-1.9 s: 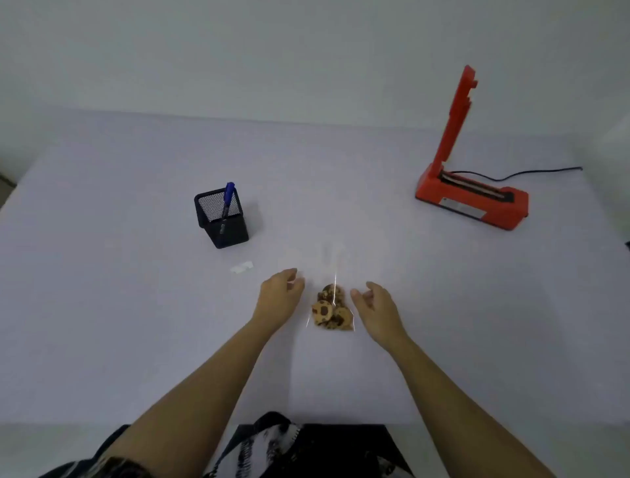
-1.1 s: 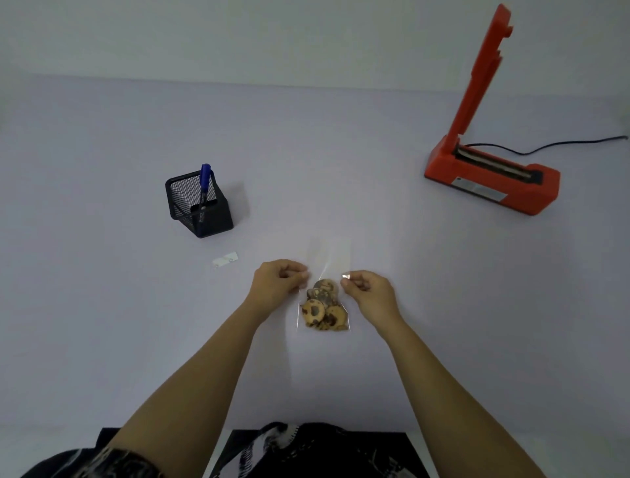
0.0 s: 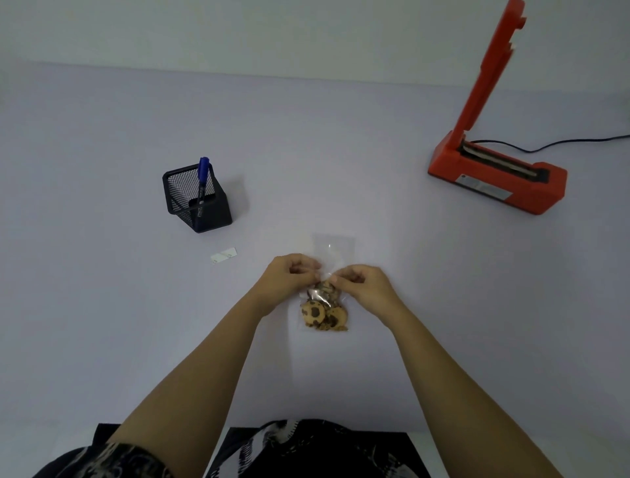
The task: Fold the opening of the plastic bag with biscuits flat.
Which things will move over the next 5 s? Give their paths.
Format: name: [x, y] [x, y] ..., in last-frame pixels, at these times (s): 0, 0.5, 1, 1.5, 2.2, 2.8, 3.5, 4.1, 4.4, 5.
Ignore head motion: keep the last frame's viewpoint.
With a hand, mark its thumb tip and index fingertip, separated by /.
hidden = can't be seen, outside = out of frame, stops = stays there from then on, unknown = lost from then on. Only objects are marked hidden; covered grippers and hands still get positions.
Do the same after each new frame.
left hand: [319, 278]/[320, 269] [312, 278]/[317, 275] [307, 278]/[299, 262] [306, 280]/[313, 273] [308, 278]/[309, 266] [305, 276]/[305, 268] [308, 274]/[314, 254] [308, 275]/[318, 262] stops
right hand: [330, 278]/[332, 278] [336, 283]/[333, 277] [344, 286]/[346, 283] [341, 283]/[335, 278] [338, 280]/[343, 271] [345, 278]/[344, 274] [339, 271]/[333, 267] stops

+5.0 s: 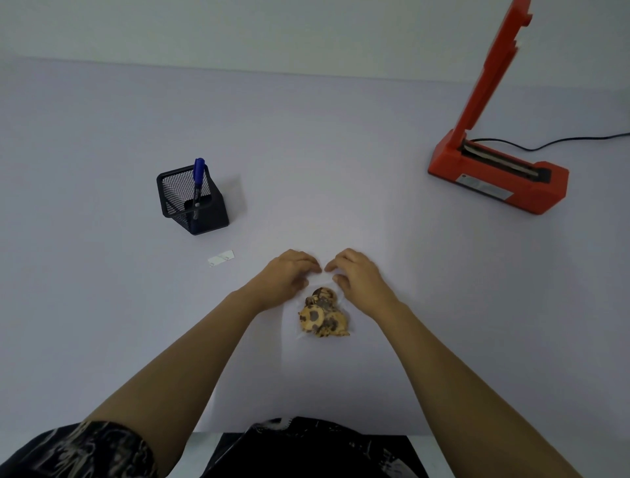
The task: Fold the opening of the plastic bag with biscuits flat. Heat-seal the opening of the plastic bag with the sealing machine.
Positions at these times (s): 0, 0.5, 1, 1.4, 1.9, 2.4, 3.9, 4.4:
clear plastic bag of biscuits: [324, 299] [324, 298] [324, 298] [323, 298] [324, 299] [323, 300] [337, 330] [337, 330]
red heat sealing machine: [497, 175] [497, 175] [497, 175] [497, 175] [497, 175] [497, 175] [500, 215] [496, 251]
left hand: [306, 279]/[318, 265] [309, 280]/[319, 251] [308, 278]/[313, 242] [309, 278]/[303, 238] [304, 279]/[309, 262] [300, 268]/[308, 252] [438, 218]/[437, 178] [434, 251]/[434, 207]
right hand: [337, 277]/[328, 267] [336, 274]/[331, 249] [336, 273]/[337, 246] [336, 273]/[348, 241] [336, 276]/[335, 265] [351, 266]/[345, 259] [519, 266]/[551, 239] [516, 308]/[549, 284]

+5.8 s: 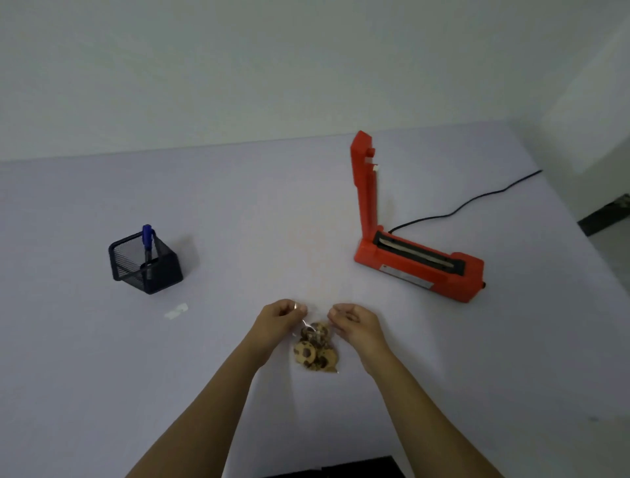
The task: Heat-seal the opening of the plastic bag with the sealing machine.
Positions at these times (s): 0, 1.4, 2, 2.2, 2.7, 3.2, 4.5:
clear plastic bag of biscuits: [315, 336] [406, 295] stops
red heat sealing machine: [419, 265] [419, 265] [419, 265] [419, 265] [419, 265] [418, 261] [405, 265]
left hand: [308, 307]/[306, 321] [395, 268]/[398, 279] stops
right hand: [333, 313]/[335, 310] [439, 284]/[438, 283] [460, 280]/[456, 301] [485, 243]/[477, 250] [399, 171]/[384, 134] [386, 161]/[369, 130] [478, 232]/[480, 217]

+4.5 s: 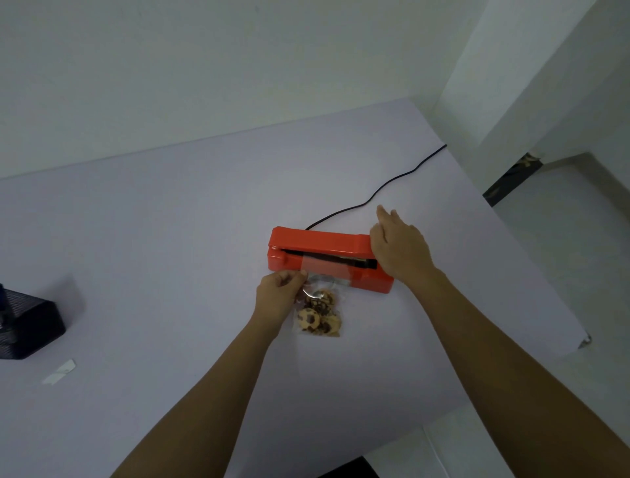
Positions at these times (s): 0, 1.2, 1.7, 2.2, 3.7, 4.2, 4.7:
right hand: [377, 224]/[381, 207] [377, 232]/[377, 223] [381, 231]/[379, 221] [381, 233]/[380, 221] [363, 224]/[368, 191] [221, 167]/[234, 127] [378, 260]/[372, 220]

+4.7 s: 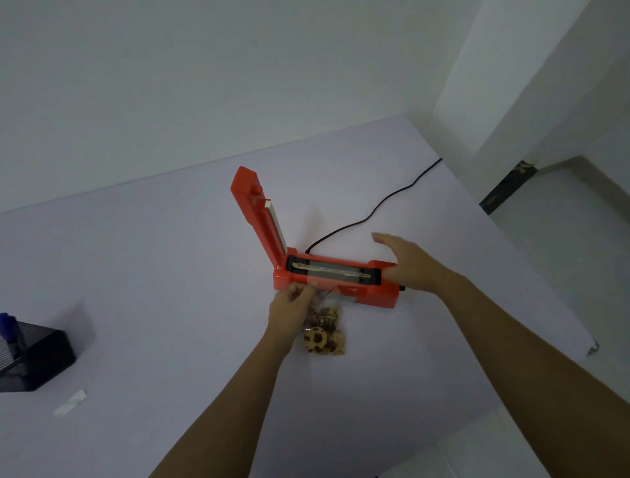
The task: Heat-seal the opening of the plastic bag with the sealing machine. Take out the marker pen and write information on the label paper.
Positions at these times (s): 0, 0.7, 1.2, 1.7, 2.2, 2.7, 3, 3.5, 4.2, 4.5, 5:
clear plastic bag of biscuits: [326, 316] [333, 312] [344, 305] [345, 315] [274, 373] [199, 409] [201, 403] [206, 401] [199, 403] [194, 413] [194, 413]
red heat sealing machine: [337, 278] [337, 278] [336, 278] [337, 278] [352, 270] stops
left hand: [313, 282]/[318, 294] [313, 272]/[317, 281] [330, 268]/[333, 277] [327, 269]/[325, 274] [244, 329]/[247, 336] [161, 377]/[167, 383] [163, 374]/[167, 385] [172, 369]/[162, 372] [163, 377]/[166, 367] [134, 379]/[138, 367] outside
right hand: [382, 278]/[374, 238] [370, 302]/[387, 252] [368, 302]/[384, 252] [369, 300]/[386, 249] [327, 332]/[325, 320] [214, 373]/[212, 372] [217, 371]/[217, 370] [219, 366]/[223, 356] [223, 358]/[221, 350] [204, 348]/[201, 338] [73, 370]/[73, 362]

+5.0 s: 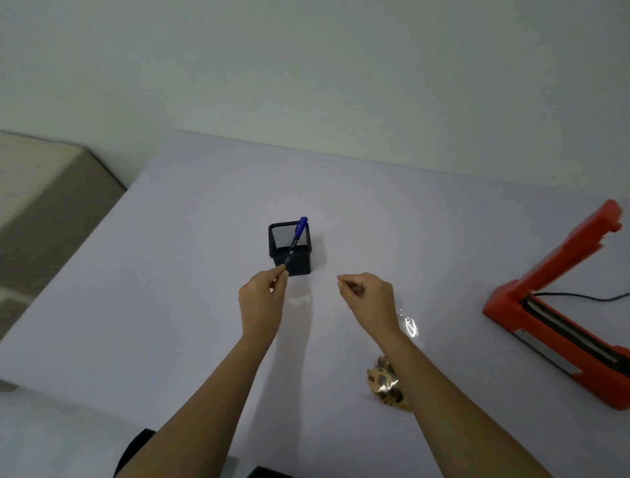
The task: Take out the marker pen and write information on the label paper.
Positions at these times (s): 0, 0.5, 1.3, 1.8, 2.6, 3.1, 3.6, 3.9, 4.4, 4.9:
blue marker pen: [294, 241] [296, 237] [324, 206] [346, 226] [350, 276] [349, 291] [332, 294] [332, 300] stops
small blue marker cap: hidden hidden [298, 233] [324, 258] [247, 315] [250, 315] stops
left hand: [280, 269]/[279, 263] [268, 239]/[273, 257] [298, 233]/[298, 237] [318, 261]/[323, 273] [244, 316]/[244, 318] [270, 318]/[268, 310] [293, 304]/[290, 296] [295, 305]/[291, 297] [294, 307]/[289, 302] [291, 314]/[289, 312]
right hand: [340, 279]/[338, 273] [298, 221]/[301, 218] [339, 173]/[331, 187] [331, 234]/[323, 252] [330, 268]/[320, 286] [316, 290]/[316, 291] [301, 291]/[302, 289] [302, 291]/[303, 291] stops

